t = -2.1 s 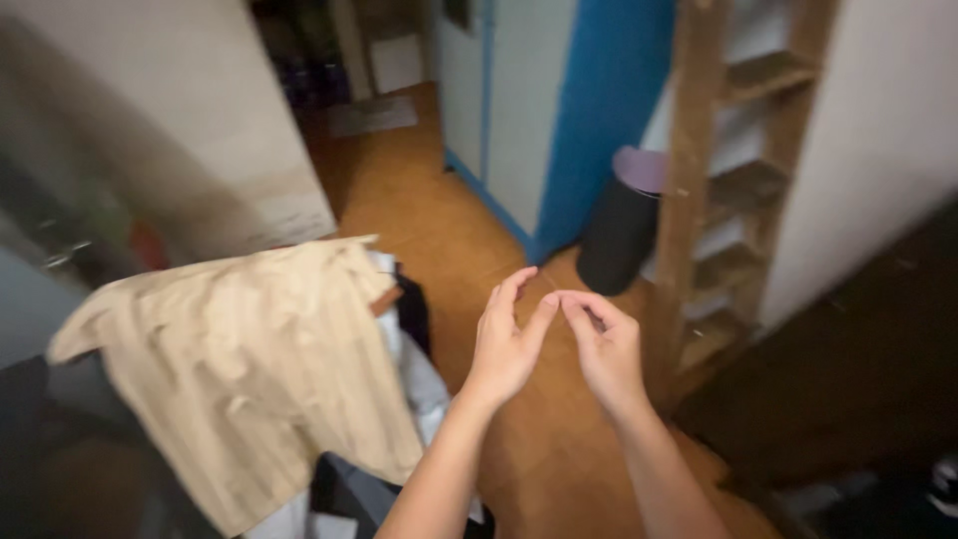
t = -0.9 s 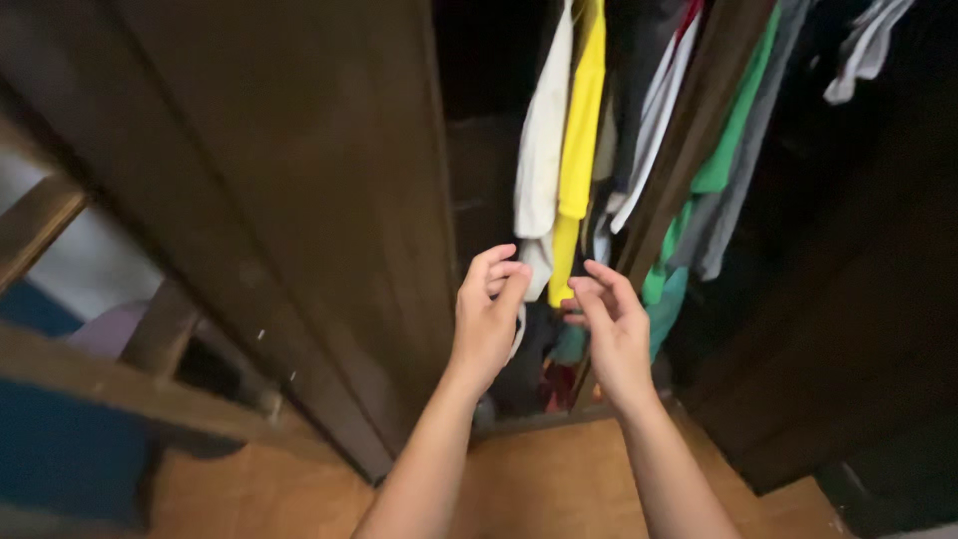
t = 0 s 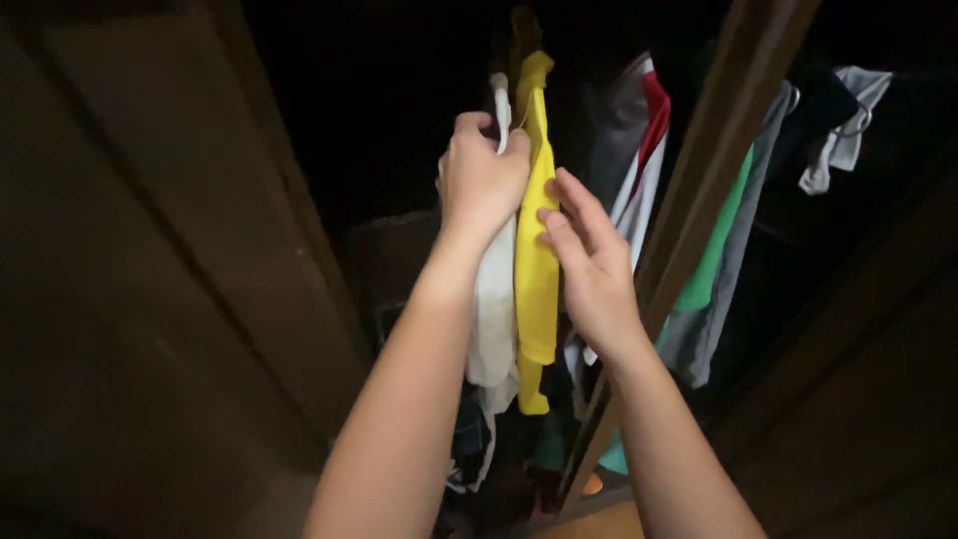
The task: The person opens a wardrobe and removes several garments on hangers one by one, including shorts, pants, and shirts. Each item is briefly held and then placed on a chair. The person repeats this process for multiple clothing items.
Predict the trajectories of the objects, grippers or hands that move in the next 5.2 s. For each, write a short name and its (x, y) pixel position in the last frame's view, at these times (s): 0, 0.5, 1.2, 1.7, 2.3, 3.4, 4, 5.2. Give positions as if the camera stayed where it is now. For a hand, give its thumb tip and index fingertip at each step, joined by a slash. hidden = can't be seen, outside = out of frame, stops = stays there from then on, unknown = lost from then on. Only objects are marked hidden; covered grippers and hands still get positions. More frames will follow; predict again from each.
cream T-shirt on a hanger: (494, 277) (515, 247) (512, 240) (500, 317) (470, 505) hidden hidden hidden
left hand: (520, 129)/(485, 116) (523, 88)/(516, 92) (515, 103)/(512, 104) (485, 237)/(486, 233) (374, 525)/(377, 491) unknown
right hand: (553, 217)/(559, 173) (552, 199)/(560, 155) (552, 203)/(561, 158) (542, 220)/(545, 184) (494, 302)/(489, 265) outside unknown

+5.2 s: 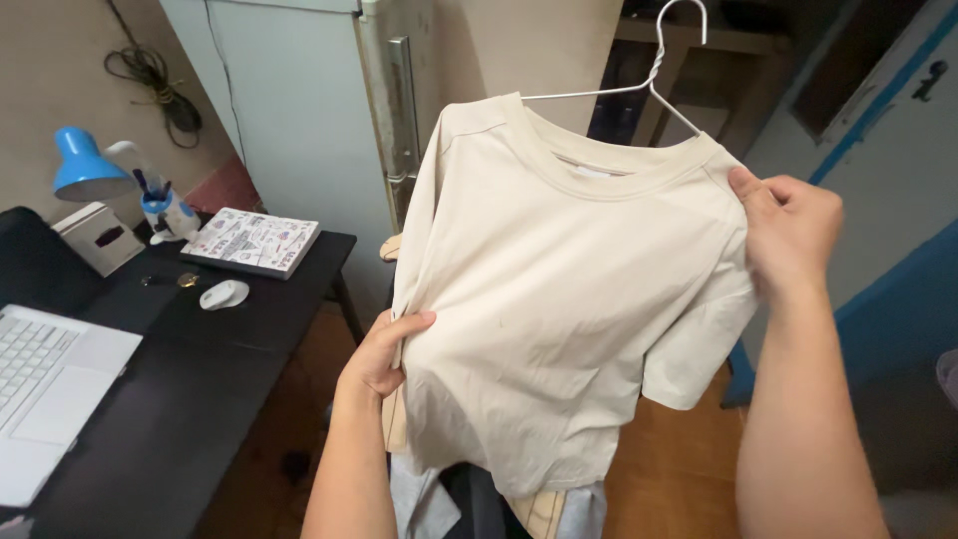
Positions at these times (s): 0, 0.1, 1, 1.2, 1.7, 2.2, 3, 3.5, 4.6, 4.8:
cream T-shirt on a hanger: (546, 292) (524, 281) (506, 223) (508, 235) (514, 269) (489, 262) (489, 262) (489, 262) hidden hidden
left hand: (430, 317)/(443, 302) (415, 301)/(429, 289) (396, 232)/(372, 217) (421, 226)/(407, 209) (495, 230)/(485, 222) (492, 225)/(493, 223) (519, 274)/(516, 278) (650, 321)/(662, 338) unknown
right hand: (736, 171)/(739, 195) (713, 169)/(718, 192) (621, 153)/(627, 172) (613, 187)/(620, 204) (603, 246)/(607, 260) (611, 218)/(617, 223) (582, 281)/(585, 280) (689, 362)/(690, 356) unknown

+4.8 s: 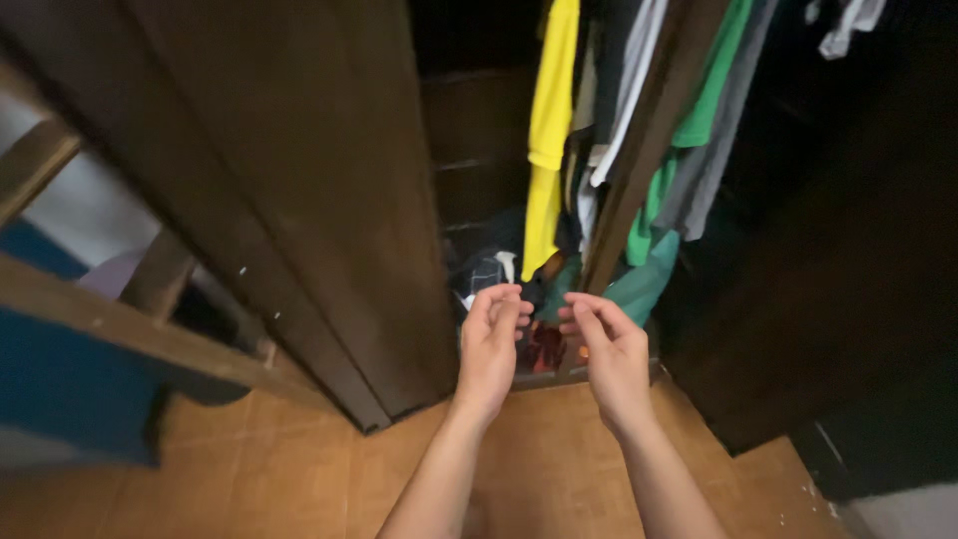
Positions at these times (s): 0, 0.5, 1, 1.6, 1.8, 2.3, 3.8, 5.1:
yellow shirt on a hanger: (549, 135) (549, 135) (549, 135) (559, 96) (561, 95) (558, 87) (525, 132) outside
left hand: (512, 299)/(520, 293) (538, 165)/(537, 158) (560, 22)/(557, 14) outside outside outside (535, 68)/(537, 47) outside
right hand: (580, 307)/(568, 299) (586, 190)/(579, 183) (582, 104)/(595, 78) (603, 30)/(607, 4) (605, 29)/(608, 0) (609, 39)/(614, 10) (589, 56)/(595, 27) (127, 538)/(141, 510)

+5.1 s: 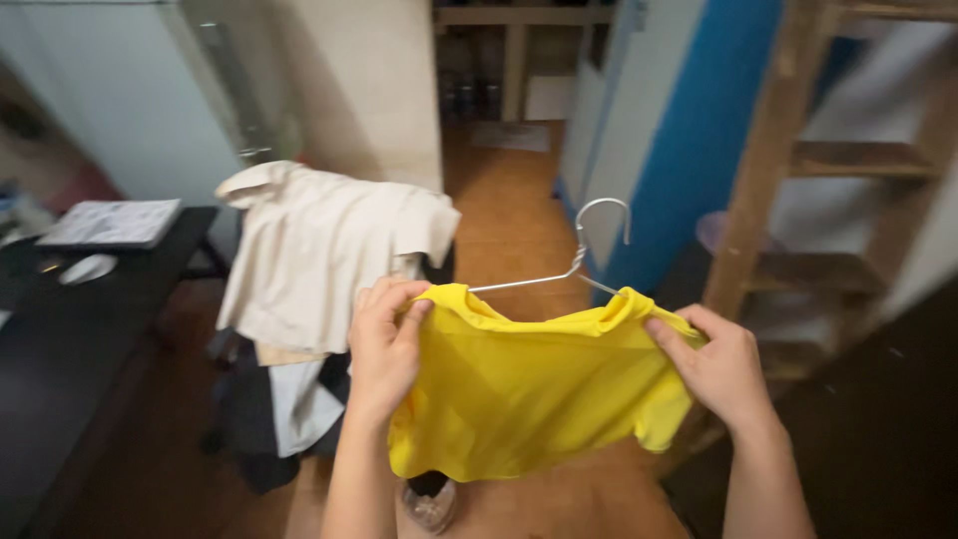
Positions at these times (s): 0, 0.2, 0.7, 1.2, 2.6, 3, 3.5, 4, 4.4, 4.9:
yellow shirt on a hanger: (531, 386) (459, 350) (357, 267) (295, 181) (335, 209) (349, 207) (349, 207) hidden hidden hidden
left hand: (425, 303)/(428, 289) (342, 280)/(342, 266) (204, 211)/(193, 196) (213, 181)/(150, 163) (383, 209)/(375, 192) (462, 208)/(457, 189) (592, 287)/(599, 270) outside outside outside
right hand: (654, 326)/(665, 327) (582, 296)/(581, 312) (443, 198)/(456, 218) (374, 108)/(396, 137) (470, 179)/(475, 185) (512, 215)/(509, 216) (605, 303)/(599, 299) outside outside outside

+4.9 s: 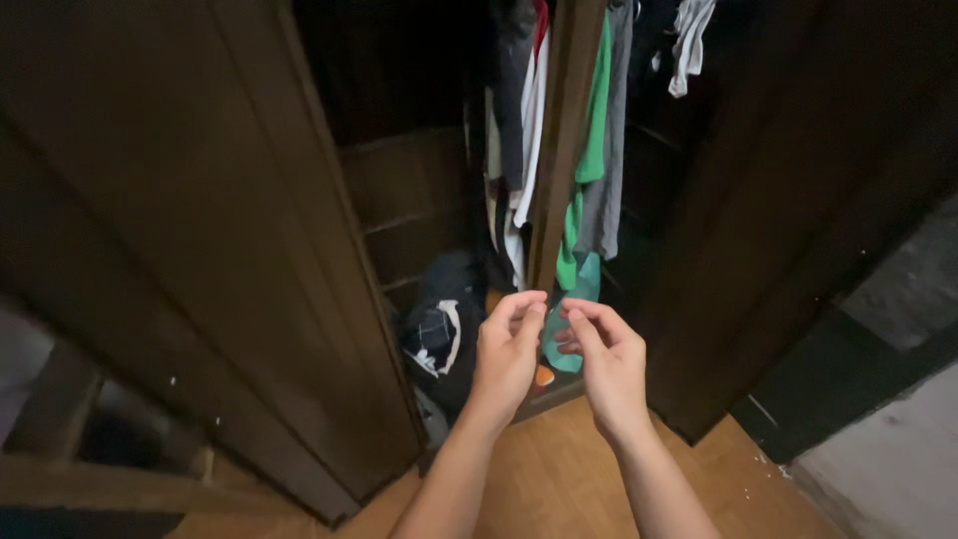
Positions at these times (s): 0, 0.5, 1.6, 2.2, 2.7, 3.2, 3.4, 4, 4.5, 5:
black T-shirt on a hanger: hidden hidden (514, 92) (510, 93) (501, 103) (447, 213) (417, 281) outside outside outside
left hand: (539, 307)/(545, 298) (501, 168)/(507, 163) outside outside (492, 31)/(486, 25) (415, 163)/(414, 157) (371, 241)/(371, 232) outside outside unknown
right hand: (576, 315)/(564, 305) (543, 213)/(535, 205) (531, 58)/(532, 30) (525, 58)/(527, 25) (515, 62)/(513, 36) (455, 116)/(453, 79) (424, 152)/(423, 108) (242, 331)/(203, 308) outside outside

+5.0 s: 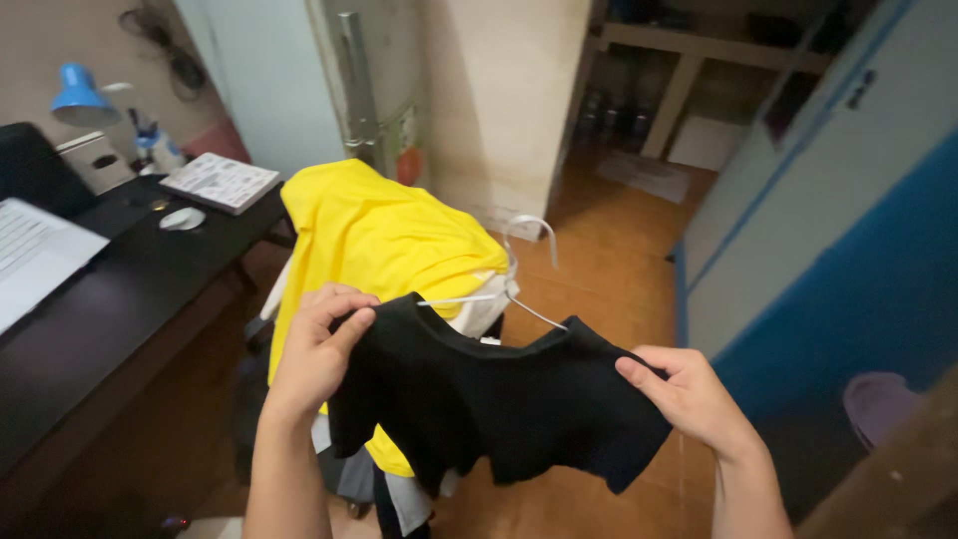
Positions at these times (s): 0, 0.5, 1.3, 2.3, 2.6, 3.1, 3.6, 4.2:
black T-shirt on a hanger: (486, 397) (391, 294) (384, 229) (365, 258) (394, 269) stops
left hand: (372, 319)/(375, 310) (234, 163)/(230, 153) (339, 143)/(328, 120) (418, 201)/(418, 192) (425, 208)/(422, 193) (416, 222)/(415, 208) (499, 275)/(507, 265) outside
right hand: (621, 364)/(617, 380) (466, 203)/(464, 207) (484, 165)/(488, 167) (485, 216)/(488, 221) (460, 202)/(464, 202) (443, 227)/(447, 225) (530, 286)/(543, 276) outside

